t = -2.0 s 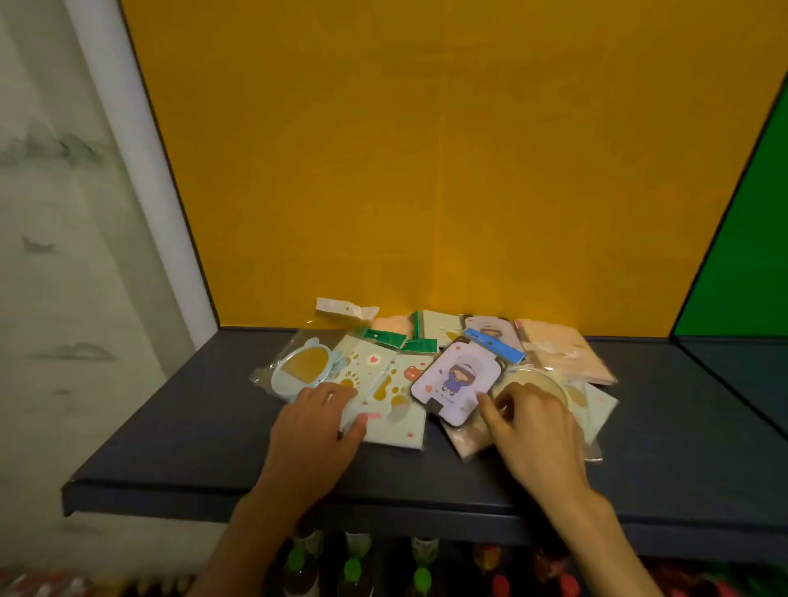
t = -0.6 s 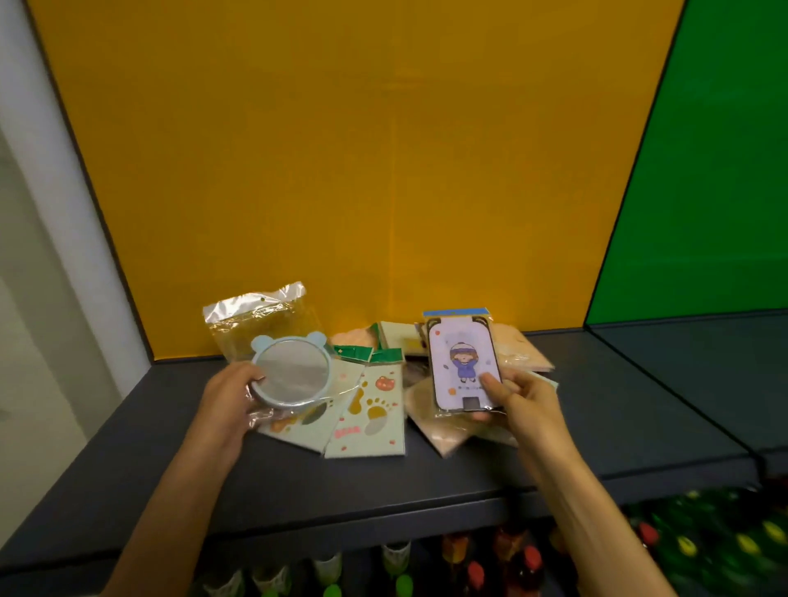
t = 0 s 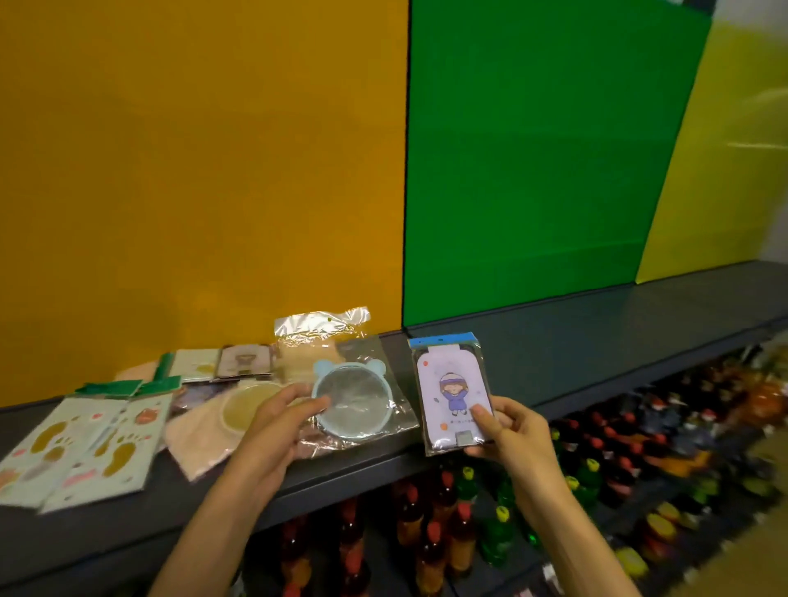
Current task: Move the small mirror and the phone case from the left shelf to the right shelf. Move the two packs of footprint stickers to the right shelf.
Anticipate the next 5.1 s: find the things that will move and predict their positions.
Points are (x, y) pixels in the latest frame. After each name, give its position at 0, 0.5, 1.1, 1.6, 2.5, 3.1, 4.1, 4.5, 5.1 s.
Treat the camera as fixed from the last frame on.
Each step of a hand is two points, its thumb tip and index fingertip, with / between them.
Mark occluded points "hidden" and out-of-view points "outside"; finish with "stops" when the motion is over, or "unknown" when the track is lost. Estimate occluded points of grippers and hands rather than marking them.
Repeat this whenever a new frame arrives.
blue bear-ear mirror in clear bag: (353, 400) (552, 384) (604, 342) (612, 323) (608, 312) stops
purple cartoon phone case: (453, 396) (661, 389) (669, 334) (653, 304) (638, 301) stops
left hand: (331, 403)/(327, 391) (547, 389)/(544, 380) (607, 335)/(601, 337) (617, 314)/(612, 319) (615, 304)/(599, 308) (616, 308)/(590, 296) (451, 461)/(398, 437) (251, 472)/(200, 447) (106, 447)/(77, 421)
right hand: (475, 408)/(471, 406) (689, 403)/(680, 399) (691, 336)/(683, 337) (672, 303)/(668, 307) (657, 295)/(655, 290) (627, 297)/(612, 291) (465, 391)/(446, 380) (313, 398)/(298, 388) (203, 410)/(198, 397)

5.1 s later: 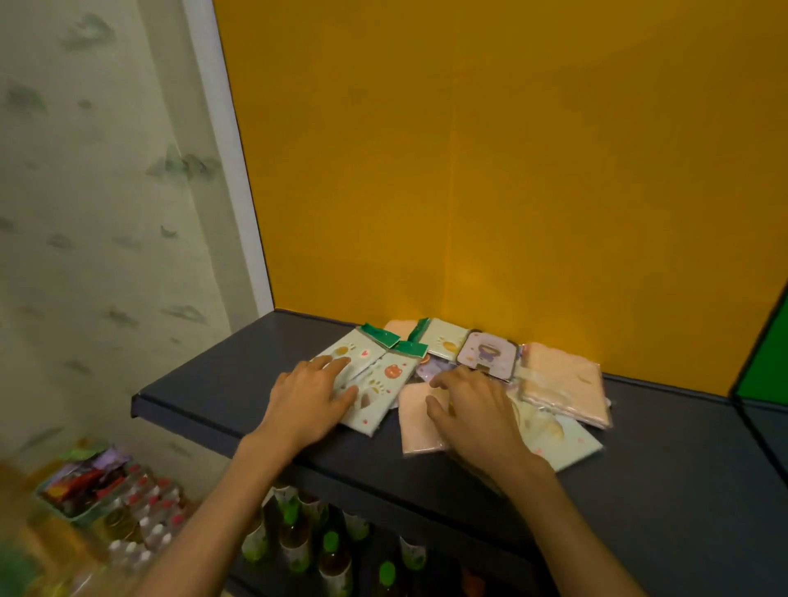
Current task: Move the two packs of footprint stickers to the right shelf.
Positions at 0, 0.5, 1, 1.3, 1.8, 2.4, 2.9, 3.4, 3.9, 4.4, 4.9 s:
footprint pack with heart and bear: (347, 358) (347, 358) (325, 366) (319, 354) (432, 367) outside outside outside outside outside outside
footprint pack with red cartoon face: (380, 388) (380, 388) (367, 384) (369, 379) (510, 401) outside hidden outside outside outside hidden
left hand: (356, 384)/(347, 352) (333, 378)/(321, 348) (318, 376)/(304, 357) (295, 344)/(296, 341) (396, 366)/(399, 356) outside outside outside outside outside outside
right hand: (428, 391)/(429, 375) (380, 386)/(398, 400) (352, 393)/(386, 418) (374, 371)/(386, 382) (540, 417)/(538, 427) outside unknown

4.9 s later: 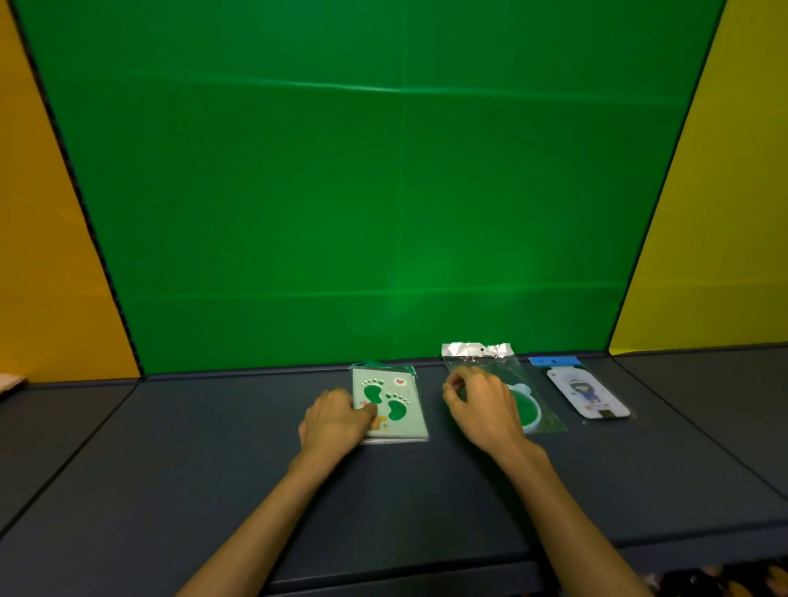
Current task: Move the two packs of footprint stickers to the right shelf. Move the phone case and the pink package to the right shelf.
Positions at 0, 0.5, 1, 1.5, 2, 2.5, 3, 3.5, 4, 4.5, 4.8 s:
left hand: (373, 404)/(352, 416) (335, 413)/(324, 376) (75, 524)/(68, 469) outside outside outside outside outside outside outside outside
right hand: (446, 384)/(449, 386) (378, 408)/(377, 396) (137, 497)/(147, 459) outside outside outside outside outside outside outside outside

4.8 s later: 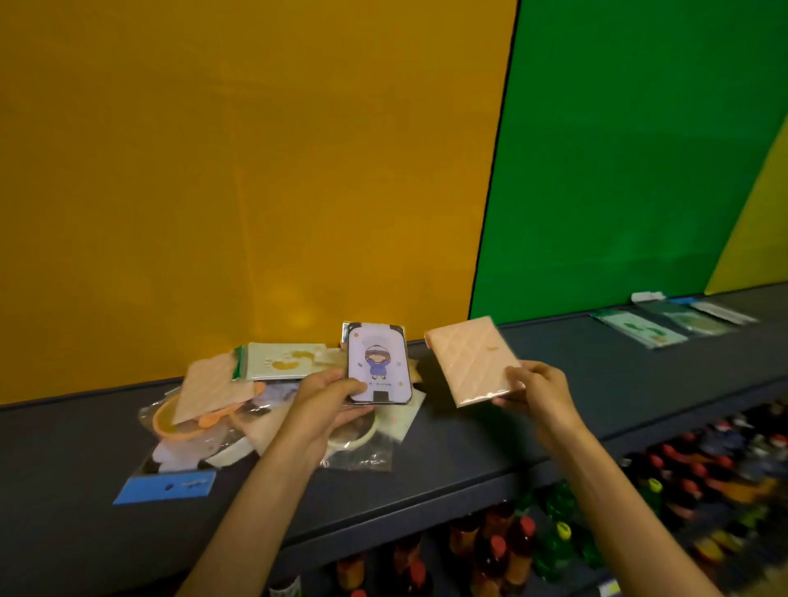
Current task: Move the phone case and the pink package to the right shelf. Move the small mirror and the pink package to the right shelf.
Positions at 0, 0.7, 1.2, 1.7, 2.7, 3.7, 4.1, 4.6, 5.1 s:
second purple cartoon phone case: (377, 363) (596, 395) (615, 369) (582, 334) (697, 304) (723, 311) stops
peach-pink quilted package: (474, 361) (722, 422) (710, 395) (622, 342) (592, 341) stops
left hand: (365, 385)/(367, 373) (610, 424)/(612, 407) (640, 392)/(632, 380) (604, 349)/(596, 340) (718, 313)/(710, 307) (750, 299)/(726, 289) (731, 313)/(694, 296) (710, 382)/(663, 357) (632, 476)/(561, 450)
right hand: (509, 372)/(507, 370) (780, 437)/(776, 439) (755, 406)/(746, 405) (653, 346)/(655, 347) (732, 301)/(730, 301) (757, 292)/(747, 293) (729, 308)/(710, 302) (690, 357)/(663, 349) (605, 407)/(577, 396)

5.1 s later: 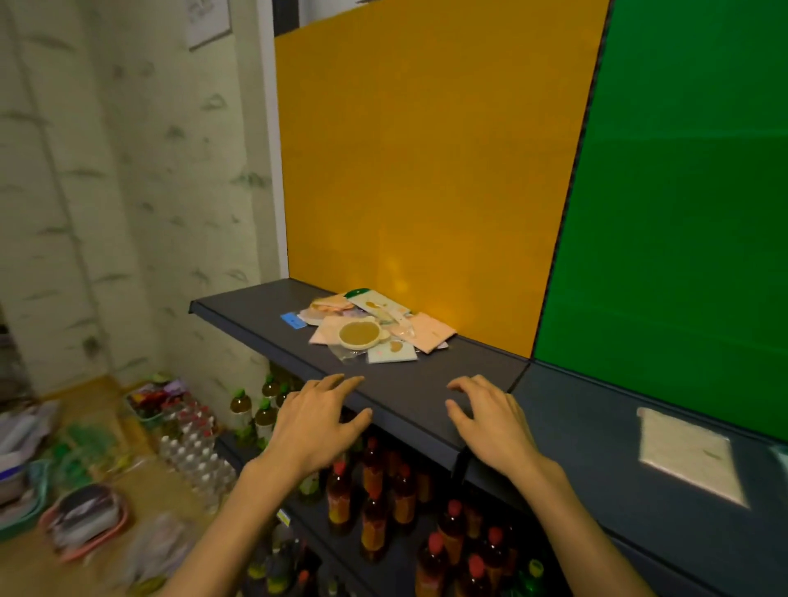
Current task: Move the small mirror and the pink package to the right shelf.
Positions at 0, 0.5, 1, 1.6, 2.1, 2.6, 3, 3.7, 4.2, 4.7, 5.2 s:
cream bear-ear mirror in clear bag: (359, 332) (359, 332) (359, 332) (356, 328) (358, 311) (396, 332) (453, 375) (559, 432) (579, 407) (590, 396) (772, 460)
pink quilted package: (425, 331) (425, 331) (425, 331) (423, 332) (430, 334) (461, 350) (535, 414) (739, 570) (703, 468) (677, 447) (657, 435)
left hand: (373, 405)/(362, 369) (319, 334)/(318, 313) (356, 332)/(347, 315) (354, 326)/(348, 313) (343, 306)/(349, 302) (373, 322)/(381, 314) (424, 359)/(431, 348) (533, 420)/(539, 414) (563, 400)/(567, 391) (583, 391)/(583, 379) (787, 455)/(783, 441)
right hand: (448, 397)/(447, 383) (387, 330)/(390, 324) (416, 325)/(421, 321) (418, 326)/(431, 348) (426, 331)/(433, 338) (460, 361)/(461, 359) (542, 438)/(539, 436) outside (740, 487)/(744, 487) (718, 465)/(735, 488) outside

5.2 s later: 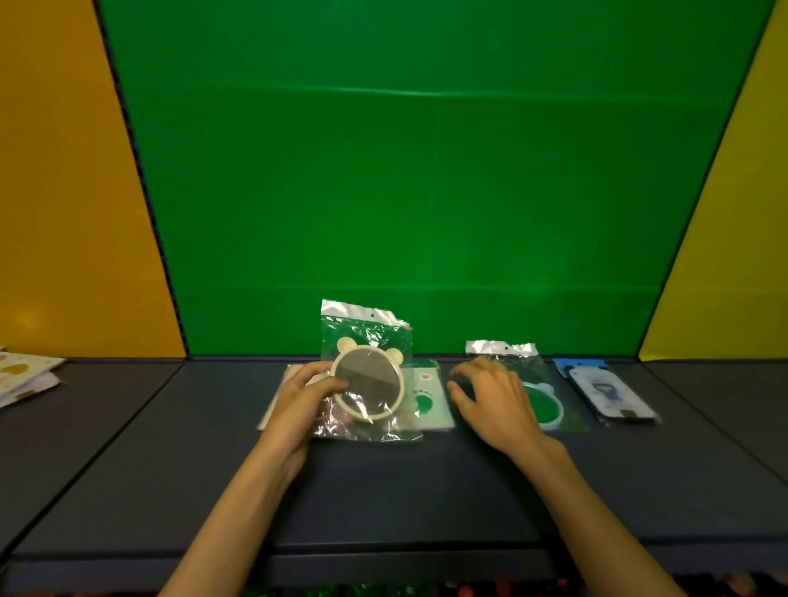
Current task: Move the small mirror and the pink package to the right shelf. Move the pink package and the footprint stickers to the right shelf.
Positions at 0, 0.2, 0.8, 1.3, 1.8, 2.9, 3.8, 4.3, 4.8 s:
cream bear-ear mirror in clear bag: (367, 383) (453, 381) (525, 396) stops
left hand: (346, 386)/(347, 373) (439, 384)/(434, 374) (523, 398)/(495, 394) (447, 390)/(429, 360) (174, 450)/(161, 407) outside outside outside outside
right hand: (452, 380)/(453, 373) (532, 384)/(529, 372) (592, 393)/(582, 385) (472, 387)/(461, 376) (218, 428)/(214, 408) outside outside outside outside

